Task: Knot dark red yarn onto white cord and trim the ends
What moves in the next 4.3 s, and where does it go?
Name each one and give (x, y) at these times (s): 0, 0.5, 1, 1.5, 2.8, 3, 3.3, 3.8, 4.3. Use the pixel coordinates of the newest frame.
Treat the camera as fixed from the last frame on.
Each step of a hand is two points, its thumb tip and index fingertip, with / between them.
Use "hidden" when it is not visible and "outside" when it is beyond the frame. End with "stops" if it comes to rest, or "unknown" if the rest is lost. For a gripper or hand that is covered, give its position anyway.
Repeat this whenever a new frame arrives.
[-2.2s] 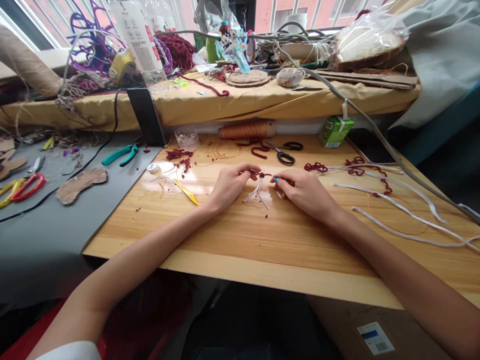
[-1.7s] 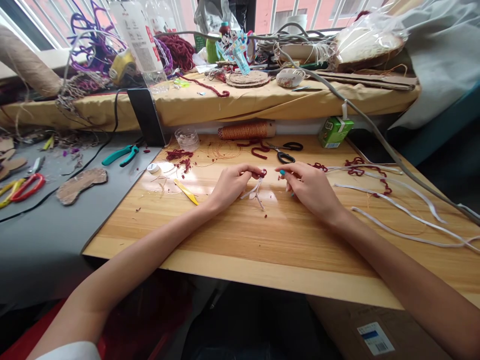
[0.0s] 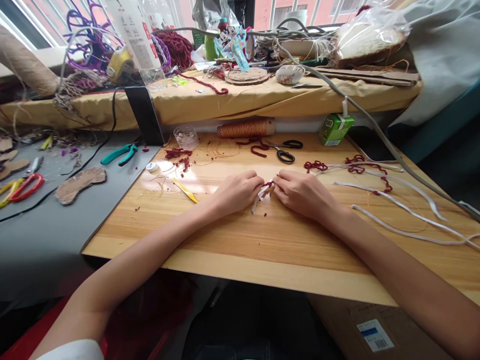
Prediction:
white cord with dark red yarn knot: (266, 189) (267, 191) (267, 191) (266, 180) (262, 177) (254, 171) (253, 170) (252, 165) (251, 165)
black-handled scissors: (283, 150) (283, 150) (283, 150) (283, 150) (283, 150) (284, 151) (286, 153) (279, 176) (278, 180)
left hand: (264, 185)/(262, 189) (265, 187)/(263, 194) (264, 186)/(268, 192) (254, 177)/(258, 182) (256, 163)/(258, 171) (250, 159)/(252, 167) (256, 163)/(253, 164) (260, 166)/(253, 159) (258, 164)/(249, 157)
right hand: (274, 185)/(278, 191) (275, 184)/(279, 191) (275, 183)/(278, 191) (281, 181)/(283, 185) (292, 157)/(285, 158) (289, 154)/(287, 149) (284, 155)/(287, 159) (274, 184)/(264, 173) (269, 183)/(268, 186)

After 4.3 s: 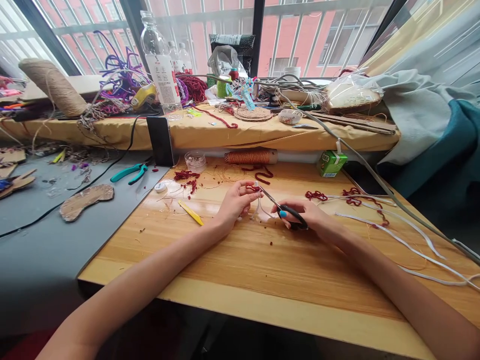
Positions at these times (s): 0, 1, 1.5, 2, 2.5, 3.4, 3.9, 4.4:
white cord with dark red yarn knot: (257, 193) (257, 192) (257, 192) (257, 193) (257, 191) (254, 190) (256, 203) (255, 206)
left hand: (264, 193)/(255, 185) (263, 194)/(254, 186) (262, 193)/(253, 186) (262, 194)/(252, 187) (261, 193)/(253, 187) (253, 188)/(257, 195) (253, 196)/(256, 202) (251, 199)/(257, 205)
right hand: (276, 213)/(273, 214) (274, 216)/(272, 216) (275, 212)/(277, 217) (271, 217)/(269, 216) (276, 209)/(275, 213) (289, 212)/(280, 198) (290, 217)/(276, 207) (291, 217)/(277, 208)

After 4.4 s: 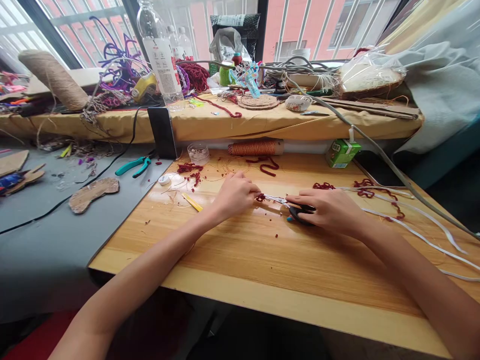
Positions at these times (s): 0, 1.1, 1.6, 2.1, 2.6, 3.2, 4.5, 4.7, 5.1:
white cord with dark red yarn knot: (260, 199) (260, 182) (260, 180) (265, 181) (264, 183) (262, 182) (259, 172) (262, 174) (261, 179)
black-handled scissors: (291, 207) (301, 192) (287, 206) (284, 208) (285, 208) (285, 208) (293, 191) (296, 202) (294, 204)
left hand: (256, 192)/(263, 197) (254, 183)/(255, 189) (263, 182)/(261, 183) (266, 187)/(263, 188) (264, 188)/(262, 190) (263, 185)/(261, 186) (258, 176)/(262, 179) (257, 176)/(262, 178) (251, 173)/(259, 176)
right hand: (297, 210)/(284, 200) (295, 197)/(292, 192) (280, 202)/(278, 212) (279, 201)/(270, 212) (278, 203)/(280, 218) (281, 201)/(266, 209) (286, 200)/(281, 187) (285, 210)/(278, 200) (287, 215)/(277, 208)

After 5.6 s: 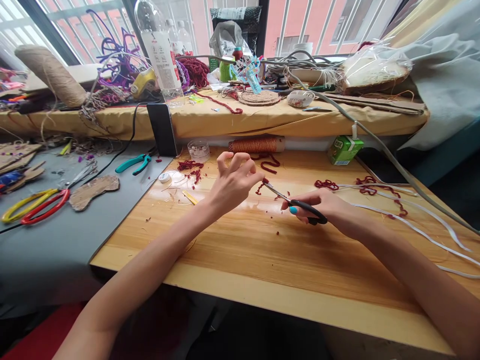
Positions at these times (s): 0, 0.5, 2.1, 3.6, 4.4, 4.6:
white cord with dark red yarn knot: (264, 182) (265, 183) (266, 187) (263, 182) (266, 171) (270, 172)
black-handled scissors: (295, 204) (297, 205) (298, 206) (295, 211) (291, 198) (294, 194)
left hand: (251, 173)/(260, 179) (251, 175)/(260, 180) (250, 177)/(261, 184) (248, 176)/(256, 181) (273, 172)/(269, 181) (275, 173)/(274, 180)
right hand: (285, 212)/(282, 213) (289, 210)/(296, 220) (289, 211)/(289, 219) (285, 218)/(284, 222) (284, 205)/(285, 183) (293, 197)/(294, 180)

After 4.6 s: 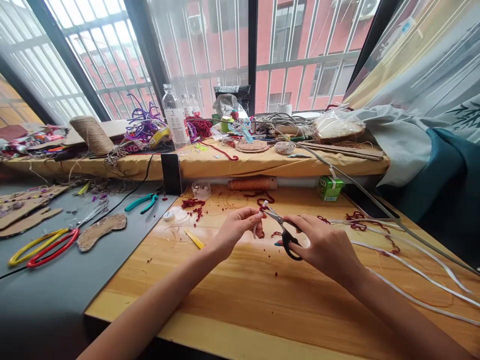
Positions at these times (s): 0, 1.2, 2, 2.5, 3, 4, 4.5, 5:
left hand: (264, 214)/(265, 219) (265, 215)/(265, 218) (267, 216)/(261, 219) (265, 218)/(256, 215) (264, 218)/(255, 217) (266, 221)/(256, 221) (261, 219)/(254, 221) (256, 219)/(254, 226)

